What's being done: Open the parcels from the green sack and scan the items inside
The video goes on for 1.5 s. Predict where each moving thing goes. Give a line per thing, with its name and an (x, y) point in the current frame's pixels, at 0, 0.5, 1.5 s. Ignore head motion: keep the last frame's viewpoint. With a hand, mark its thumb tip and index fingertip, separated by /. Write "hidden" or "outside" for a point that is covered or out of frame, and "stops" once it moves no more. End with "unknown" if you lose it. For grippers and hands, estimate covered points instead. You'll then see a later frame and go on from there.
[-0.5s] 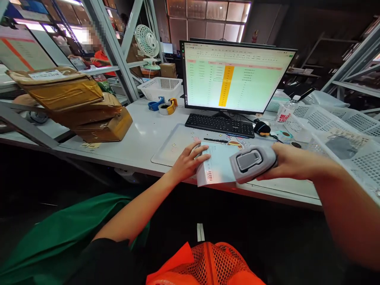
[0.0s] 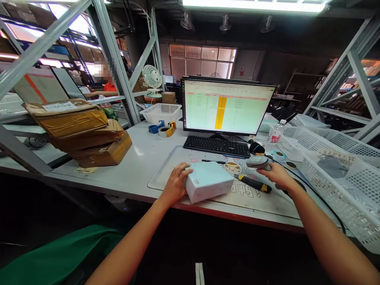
pink and light blue product box: (209, 181) (216, 180) (203, 173)
grey barcode scanner: (260, 162) (263, 166) (267, 172)
left hand: (186, 180)/(193, 170) (192, 178)/(207, 171) (194, 183)/(188, 174)

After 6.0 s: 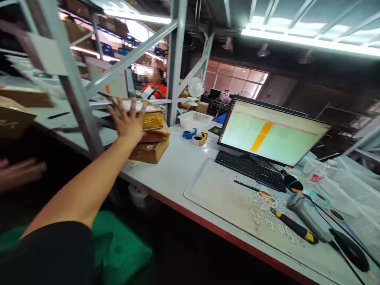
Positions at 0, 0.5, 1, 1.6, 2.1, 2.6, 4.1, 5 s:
grey barcode scanner: (309, 214) (309, 214) (307, 206) (347, 207) (324, 197) (313, 208) (363, 240) (363, 240)
black and yellow utility knife: (295, 226) (295, 226) (295, 226) (295, 226) (295, 226) (295, 226) (288, 216) (282, 209)
cardboard parcel with yellow tape: (148, 120) (202, 158) (254, 196) (251, 208) (256, 209) hidden hidden (252, 203)

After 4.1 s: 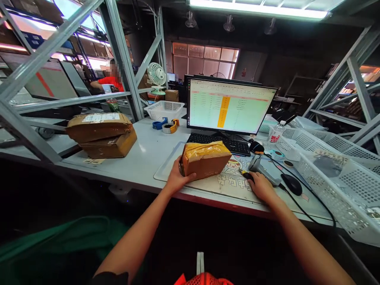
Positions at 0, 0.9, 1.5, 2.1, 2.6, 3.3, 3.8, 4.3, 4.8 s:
black and yellow utility knife: (248, 176) (230, 170) (242, 184) (253, 180) (257, 183) (264, 189) (206, 155) (250, 164) (247, 176)
cardboard parcel with yellow tape: hidden (205, 171) (201, 165) (209, 176) (210, 177) (212, 178) (211, 177) (216, 173) (210, 178)
right hand: (250, 181)/(249, 175) (231, 176)/(226, 159) (244, 191)/(238, 173) (243, 168)/(238, 159) (246, 171)/(241, 161) (248, 177)/(241, 166) (215, 161)/(202, 153) (253, 169)/(247, 159) (244, 177)/(242, 166)

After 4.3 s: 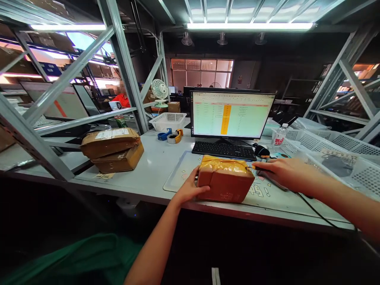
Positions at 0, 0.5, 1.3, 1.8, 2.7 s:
black and yellow utility knife: (258, 167) (256, 179) (256, 184) stops
cardboard parcel with yellow tape: (225, 179) (220, 183) (216, 177) (220, 177) (220, 176)
left hand: (209, 188)/(203, 167) (232, 181)/(231, 170) (232, 179)/(229, 174) (230, 173)/(223, 159) (223, 177)/(221, 172)
right hand: (262, 172)/(254, 163) (253, 181)/(249, 171) (218, 160)/(225, 162) (218, 158)/(223, 158) (219, 157)/(223, 159)

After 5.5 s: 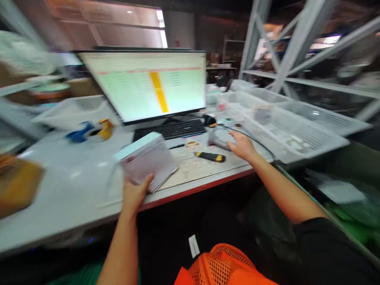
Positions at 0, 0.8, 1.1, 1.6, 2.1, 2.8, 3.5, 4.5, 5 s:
grey barcode scanner: (220, 140) (189, 180) (195, 145) (177, 188) (187, 153) (218, 144) stops
white and light blue product box: (147, 162) (149, 166) (148, 166) (149, 167) (150, 166) (147, 166) (149, 166) outside hidden
left hand: (151, 174)/(137, 170) (149, 179)/(135, 172) (148, 179)/(135, 173) (148, 180)/(136, 172) (148, 180)/(136, 173) (148, 179)/(137, 174) (148, 179)/(136, 174) (155, 178)/(150, 177) (34, 185)/(6, 177)
right hand: (226, 142)/(226, 135) (194, 188)/(196, 184) (196, 154)/(197, 148) (193, 182)/(192, 187) (195, 157)/(194, 155) (194, 139)/(195, 131) (174, 137)/(177, 132) outside unknown

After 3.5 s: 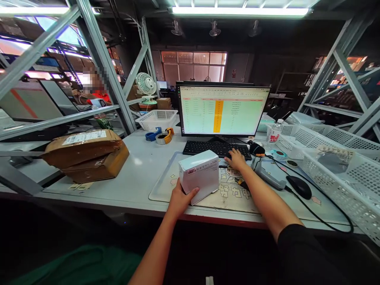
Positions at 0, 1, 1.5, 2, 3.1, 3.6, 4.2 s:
grey barcode scanner: (270, 173) (270, 173) (270, 173) (270, 173) (259, 168) (233, 160) (257, 176)
flat cardboard parcel with white label: (83, 147) (83, 147) (83, 147) (88, 147) (210, 189) (207, 187) (205, 189)
left hand: (197, 188)/(188, 178) (204, 189)/(199, 187) (138, 163)/(131, 153) (98, 144)/(99, 140) (206, 200)/(196, 179) (192, 194)/(183, 174) (188, 197)/(182, 171)

